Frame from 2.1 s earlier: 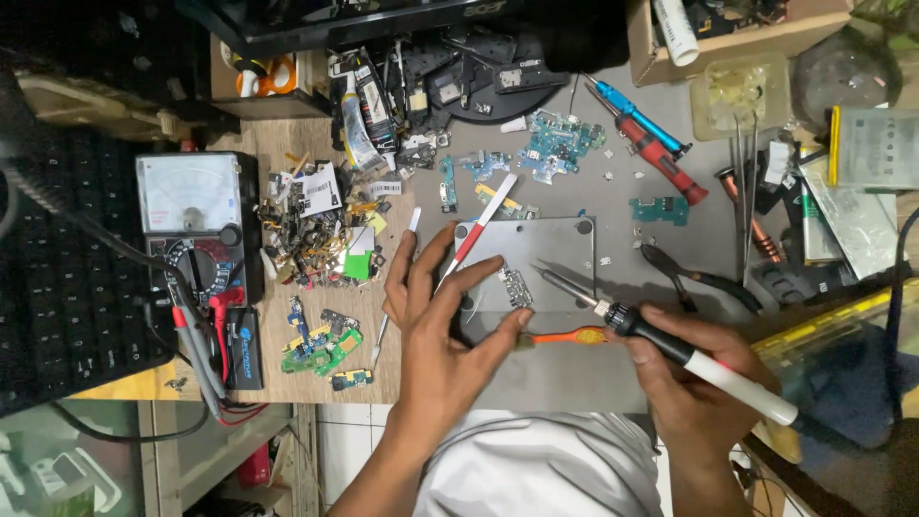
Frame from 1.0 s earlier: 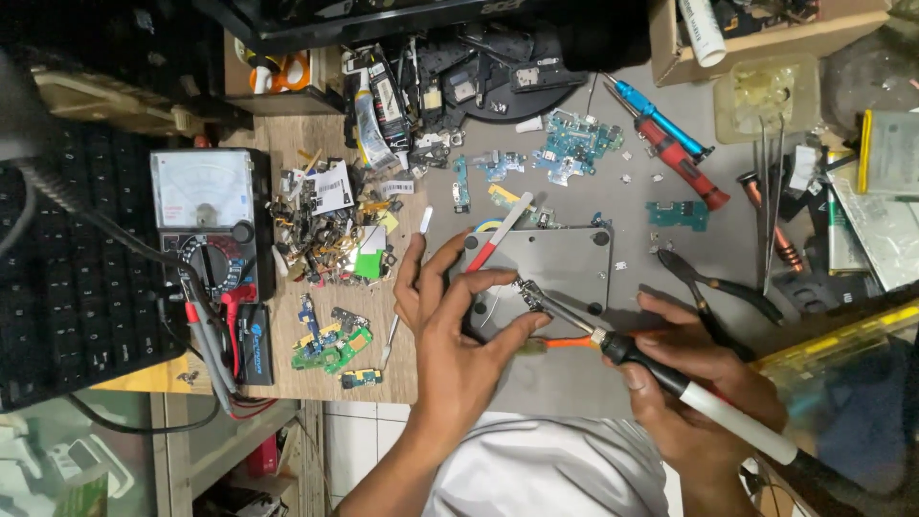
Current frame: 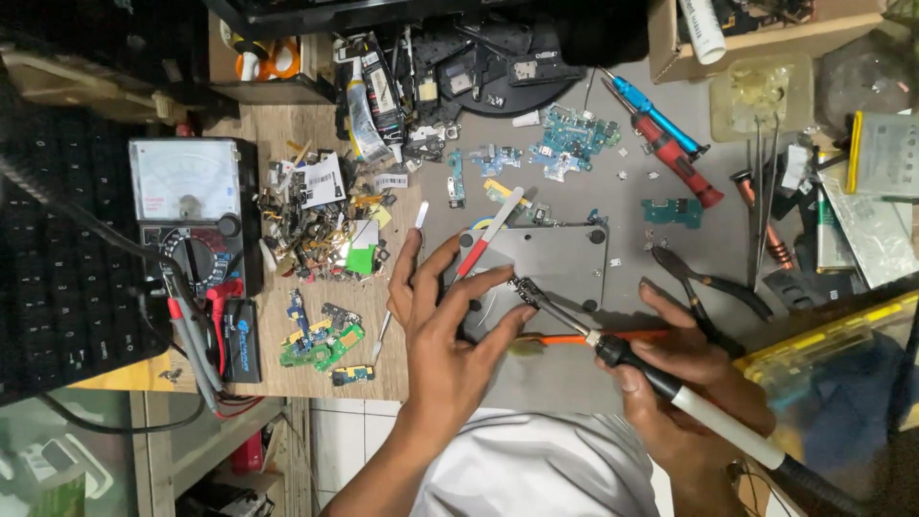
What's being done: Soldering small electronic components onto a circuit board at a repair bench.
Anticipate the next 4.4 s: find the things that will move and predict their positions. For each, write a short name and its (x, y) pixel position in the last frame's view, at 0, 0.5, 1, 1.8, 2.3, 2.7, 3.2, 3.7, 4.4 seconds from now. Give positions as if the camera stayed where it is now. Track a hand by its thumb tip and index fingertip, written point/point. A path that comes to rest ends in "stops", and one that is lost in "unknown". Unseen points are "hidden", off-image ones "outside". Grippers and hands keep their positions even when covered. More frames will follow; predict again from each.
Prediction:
black and white soldering iron: (672, 391) (668, 382) (661, 381) (653, 384) stops

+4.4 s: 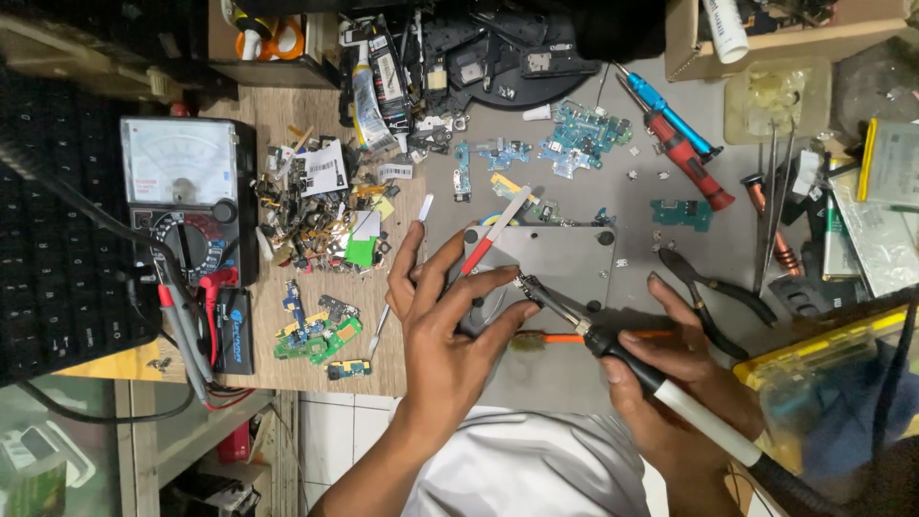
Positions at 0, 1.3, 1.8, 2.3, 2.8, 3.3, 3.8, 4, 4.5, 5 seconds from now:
black and white soldering iron: (656, 385) (662, 386) (661, 385) (659, 387) (660, 388) (661, 385) (657, 385) (690, 395) outside outside
left hand: (530, 304)/(515, 276) (530, 306)/(517, 275) (530, 304)/(517, 276) (531, 305)/(519, 274) (533, 307)/(520, 273) (532, 304)/(519, 273) (531, 305)/(519, 273) (533, 305)/(520, 274) (541, 316)/(525, 271) (534, 323)/(518, 286)
right hand: (612, 359)/(616, 336) (615, 358)/(626, 335) (616, 357)/(626, 334) (612, 358)/(619, 333) (612, 361)/(625, 333) (615, 357)/(624, 334) (613, 369)/(615, 335) (643, 362)/(662, 343) outside outside

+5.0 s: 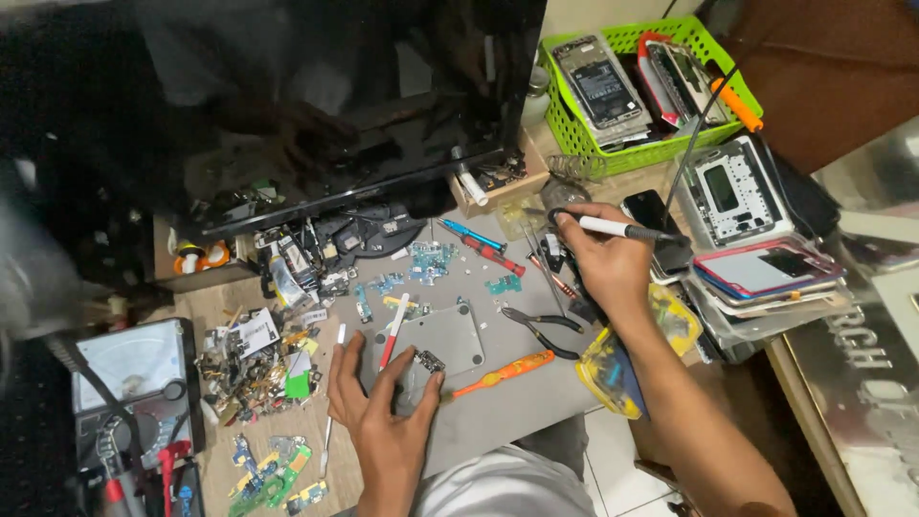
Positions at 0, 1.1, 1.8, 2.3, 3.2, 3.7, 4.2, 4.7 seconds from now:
black and white soldering iron: (586, 223) (648, 192) stops
small dark circuit board with silver port: (428, 360) (439, 371) (388, 395) (366, 388) (347, 351) (395, 341) (413, 343) (419, 341)
red-handled craft knife: (388, 350) (388, 350) (388, 350) (388, 350) (532, 273) (529, 285) (526, 308) (524, 324)
left hand: (435, 375)/(416, 353) (442, 383)/(435, 365) (382, 416)/(363, 387) (347, 401)/(348, 380) (351, 373)/(342, 348) (394, 363)/(391, 337) (426, 358)/(413, 339) (433, 362)/(416, 338)
right hand: (563, 217)/(566, 212) (614, 187)/(638, 172) (498, 333)/(494, 323) (461, 384)/(451, 368) (529, 291)/(500, 253) (493, 292)/(486, 289) (468, 309)/(484, 299) (456, 323)/(478, 306)

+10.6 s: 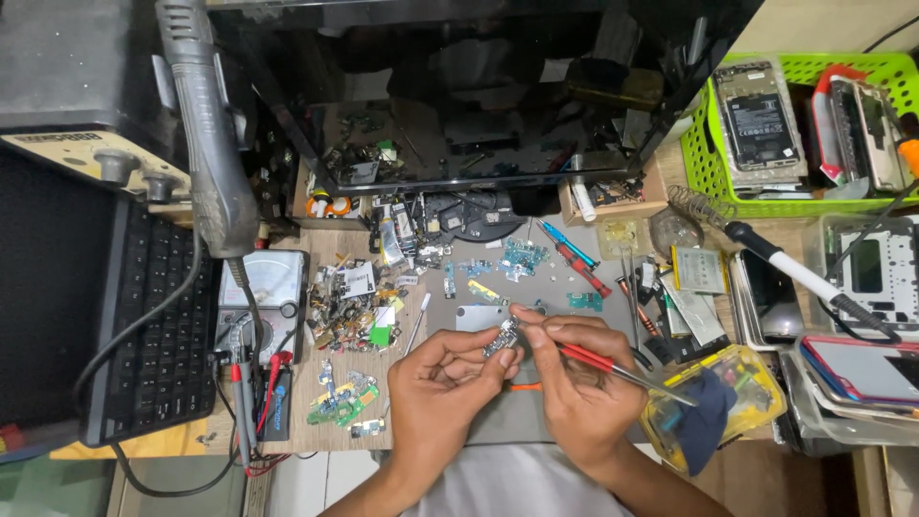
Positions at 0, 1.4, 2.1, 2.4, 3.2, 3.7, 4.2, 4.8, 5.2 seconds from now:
black and white soldering iron: (773, 256) (773, 256) (773, 256) (773, 256) (773, 256) (770, 251) (851, 350) (675, 352) (668, 352)
small dark circuit board with silver port: (501, 339) (500, 339) (501, 340) (501, 340) (445, 312) (486, 325) (499, 338) (496, 349) (495, 353)
red-handled craft knife: (586, 358) (583, 361) (587, 360) (585, 362) (580, 333) (572, 334) stops
left hand: (509, 360)/(499, 337) (508, 361)/(497, 337) (508, 360)/(498, 337) (509, 362)/(498, 338) (439, 330)/(433, 311) (485, 347)/(480, 325) (494, 351)/(493, 337) (496, 362)/(493, 350) (497, 364)/(494, 352)
right hand: (533, 335)/(552, 335) (528, 338)/(547, 336) (532, 336)/(551, 336) (530, 337)/(550, 338) (586, 358)/(590, 333) (755, 249)/(785, 234) (839, 341)/(848, 334) (658, 347)/(666, 339) (650, 346)/(657, 341)

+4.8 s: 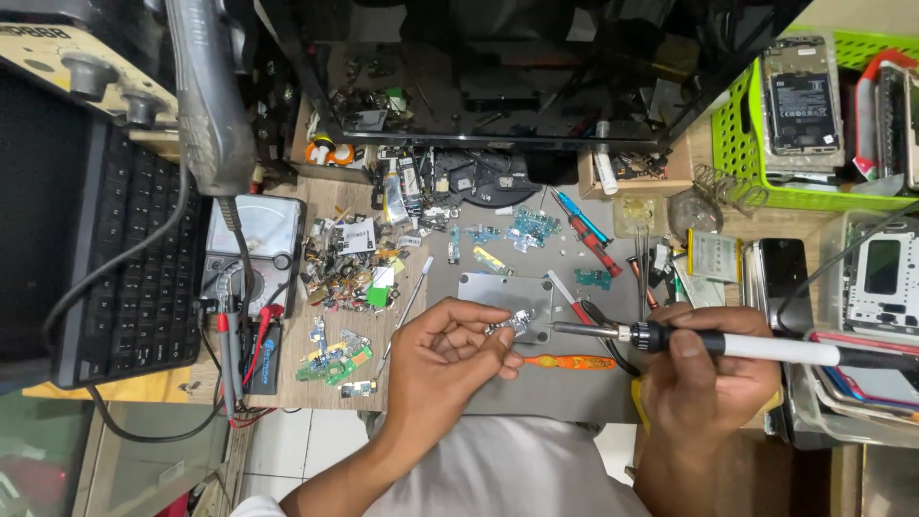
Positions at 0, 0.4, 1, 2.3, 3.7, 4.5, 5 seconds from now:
black and white soldering iron: (721, 343) (719, 344) (716, 354) (701, 348) (694, 351) (698, 350) (713, 360)
right hand: (686, 335)/(692, 327) (680, 333)/(685, 328) (673, 353)/(690, 331) (661, 349)/(679, 330) (657, 351)/(677, 336) (659, 349)/(678, 333) (666, 356)/(687, 340)

